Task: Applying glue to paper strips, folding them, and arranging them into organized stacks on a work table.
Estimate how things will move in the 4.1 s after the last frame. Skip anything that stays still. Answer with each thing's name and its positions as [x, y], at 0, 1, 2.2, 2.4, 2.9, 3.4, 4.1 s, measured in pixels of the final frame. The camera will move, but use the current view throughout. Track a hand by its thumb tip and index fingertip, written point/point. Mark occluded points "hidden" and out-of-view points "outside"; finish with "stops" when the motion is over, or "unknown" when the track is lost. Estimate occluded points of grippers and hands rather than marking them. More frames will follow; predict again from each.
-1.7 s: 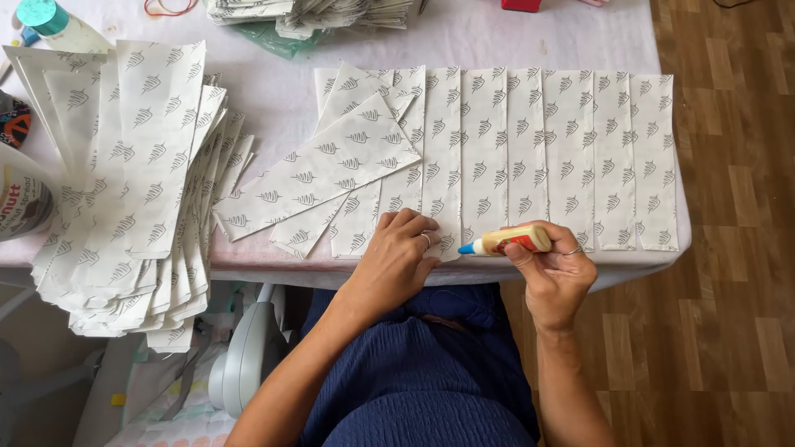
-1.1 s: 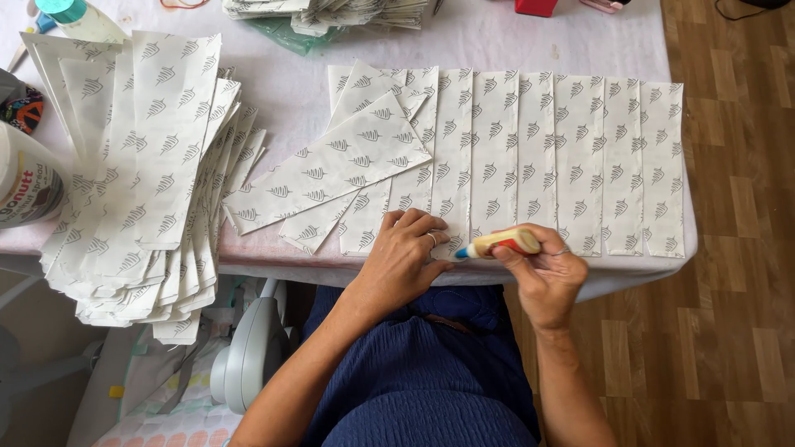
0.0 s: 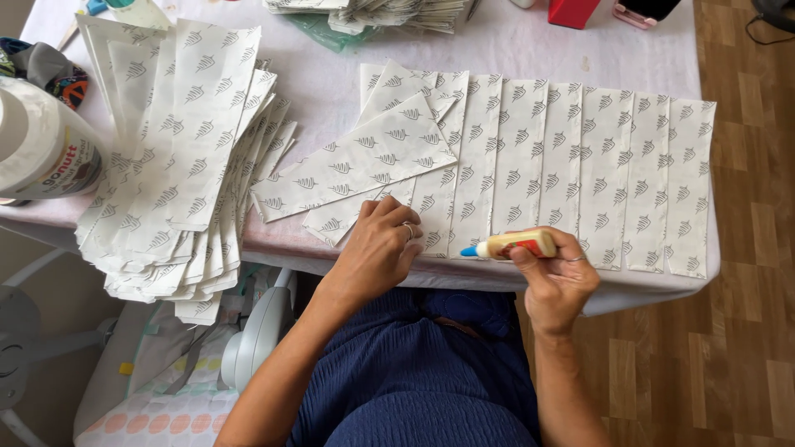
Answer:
small yellow glue bottle with blue tip: [514, 245] [485, 246] [418, 235] [390, 231] [424, 237] [447, 241] [363, 213]
left hand: [417, 248]/[417, 239] [420, 248]/[417, 236] [366, 261]/[366, 233] [368, 262]/[368, 232] [374, 244]/[370, 230] [348, 232]/[364, 235] [320, 218]/[312, 219]
right hand: [513, 247]/[533, 233] [478, 250]/[497, 236] [407, 241]/[423, 226] [379, 237]/[394, 222] [414, 242]/[431, 227] [443, 244]/[458, 229] [355, 216]/[373, 202]

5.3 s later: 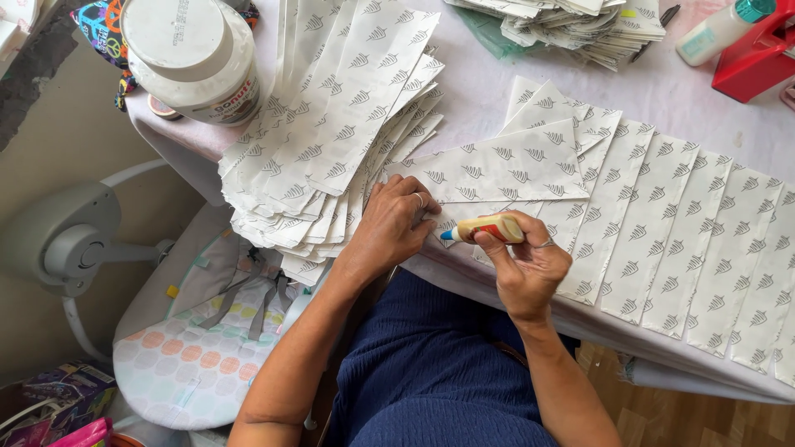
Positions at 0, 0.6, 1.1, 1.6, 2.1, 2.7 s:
small yellow glue bottle with blue tip: [487, 228] [501, 227] [470, 206] [448, 206] [420, 175] [446, 200]
left hand: [433, 229]/[435, 216] [405, 182]/[421, 188] [398, 190]/[395, 187] [381, 201]/[402, 195] [369, 207]/[392, 196] [384, 202]/[398, 186]
right hand: [480, 232]/[501, 222] [487, 229]/[509, 216] [464, 208]/[486, 195] [439, 210]/[457, 193] [415, 179]/[433, 167] [441, 201]/[459, 190]

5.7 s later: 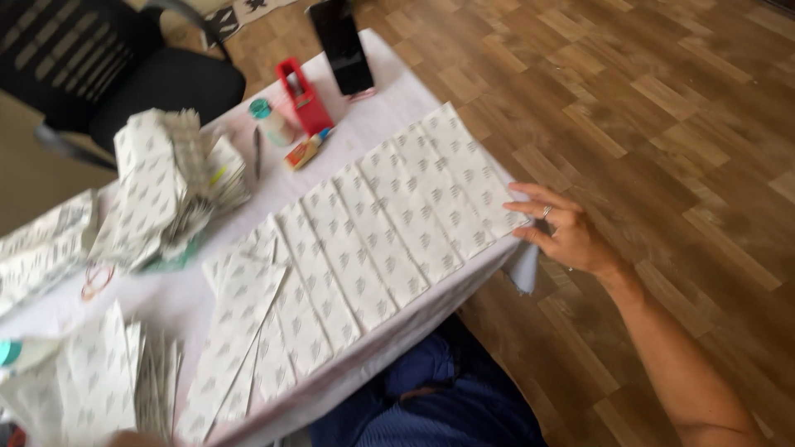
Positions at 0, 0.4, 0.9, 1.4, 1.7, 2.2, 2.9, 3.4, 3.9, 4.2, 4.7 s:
left hand: [421, 417]/[415, 387] [496, 244]/[492, 218] [512, 243]/[509, 236] [508, 239]/[502, 245] [503, 240]/[497, 239] [506, 234]/[495, 223] [498, 240]/[495, 226] [506, 237]/[496, 224] [480, 251]/[491, 230] [465, 257]/[459, 240] [476, 262]/[471, 265]
right hand: [510, 232]/[501, 209] [523, 228]/[511, 211] [535, 231]/[529, 228] [527, 222]/[531, 226] [518, 225]/[527, 210] [515, 221]/[526, 206] [514, 217]/[522, 204] [518, 214]/[522, 204] [514, 209]/[511, 197] [475, 249]/[466, 231] [486, 246]/[482, 242]

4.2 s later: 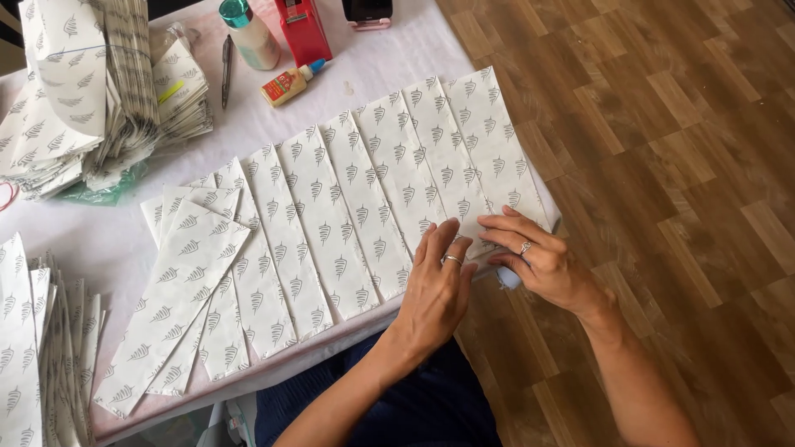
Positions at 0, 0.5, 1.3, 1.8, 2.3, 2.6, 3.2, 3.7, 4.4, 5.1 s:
white leaf-print paper strip: [258, 273] [258, 273] [258, 273] [290, 278] [322, 284] [339, 286] [341, 271] [340, 271] [335, 267] [295, 240]
white leaf-print paper strip: [224, 330] [224, 330] [224, 330] hidden hidden hidden hidden hidden [261, 222] [223, 204]
white leaf-print paper strip: [181, 360] [181, 360] [181, 360] hidden hidden hidden hidden hidden [208, 207] [181, 241]
white leaf-print paper strip: [173, 308] [173, 308] [173, 308] [173, 308] [173, 308] [211, 302] [206, 313] [196, 306] [141, 318] [138, 334]
left hand: [471, 261]/[468, 242] [482, 267]/[476, 270] [472, 262]/[469, 247] [481, 259]/[470, 245] [403, 253]/[389, 219] [364, 236]/[348, 196] [332, 239]/[295, 175] [335, 285]/[354, 247] [265, 226]/[205, 181] [281, 265]/[265, 220]
right hand: [486, 255]/[480, 234] [500, 254]/[496, 249] [483, 239]/[491, 227] [488, 237]/[485, 230] [450, 273]/[437, 253] [415, 287]/[405, 252] [415, 281]/[406, 255] [416, 282]/[408, 249] [418, 281]/[409, 252] [423, 275]/[411, 259]

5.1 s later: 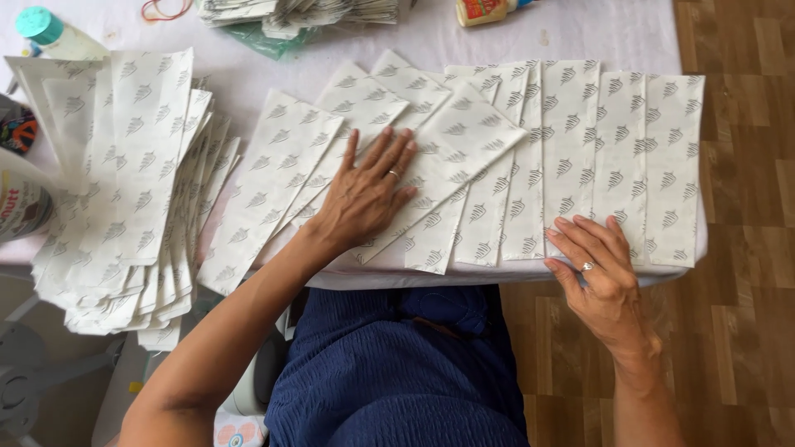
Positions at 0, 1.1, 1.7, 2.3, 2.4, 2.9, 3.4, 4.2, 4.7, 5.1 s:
white leaf-print paper strip: [435, 170] [419, 166] stops
white leaf-print paper strip: [397, 106] [377, 134] stops
left hand: [418, 188]/[417, 139] [564, 265]/[559, 260] [556, 260]/[547, 263] [548, 260]/[550, 251] [552, 258]/[552, 250] [551, 262]/[555, 248] [530, 262]/[538, 249] [511, 269]/[507, 269] [506, 262]/[502, 264] [501, 262]/[505, 248]
right hand: [550, 256]/[550, 236] [586, 264]/[586, 257] [586, 254]/[593, 263] [594, 245]/[597, 243] [593, 245]/[597, 242] [585, 245]/[597, 238] [590, 248]/[588, 241] [542, 266]/[541, 263] [536, 253]/[546, 260] [539, 245]/[546, 241]

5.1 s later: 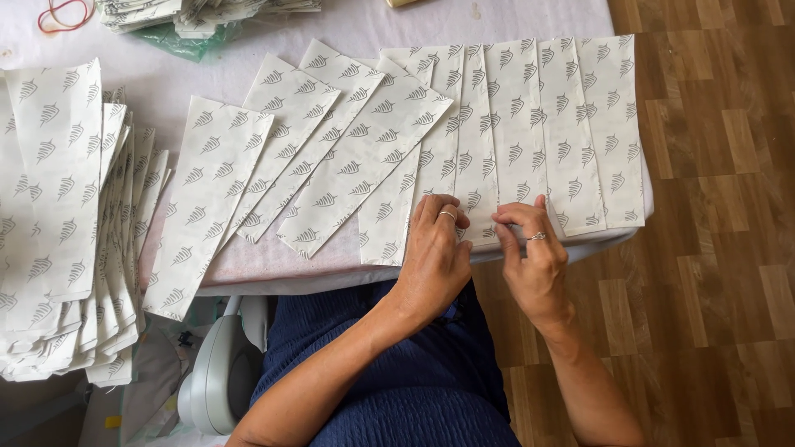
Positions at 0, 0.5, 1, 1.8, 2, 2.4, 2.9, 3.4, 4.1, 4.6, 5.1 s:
white leaf-print paper strip: [439, 149] [439, 149] [439, 149] [434, 160] [434, 159] [434, 159] [432, 159] [431, 161] [422, 159] stops
white leaf-print paper strip: [388, 211] [388, 211] [388, 211] [388, 211] [388, 211] [388, 211] [388, 211] [388, 211] [376, 208] [377, 200] [376, 198]
left hand: [461, 245]/[462, 230] [472, 241]/[466, 222] [465, 246]/[471, 232] [421, 251]/[417, 249] [423, 248]/[415, 250] [422, 245]/[415, 247] [414, 246]/[414, 234] [424, 241]/[418, 232] [362, 270]/[361, 246] [368, 256]/[363, 246] [362, 256]/[362, 252]
right hand: [491, 223]/[498, 219] [497, 221]/[498, 221] [501, 221]/[498, 217] [448, 252]/[448, 248] [449, 250]/[448, 248] [443, 241]/[450, 248] [442, 230]/[444, 224] [441, 232]/[442, 228] [389, 262]/[389, 251] [386, 257]/[388, 246] [390, 253]/[390, 251]

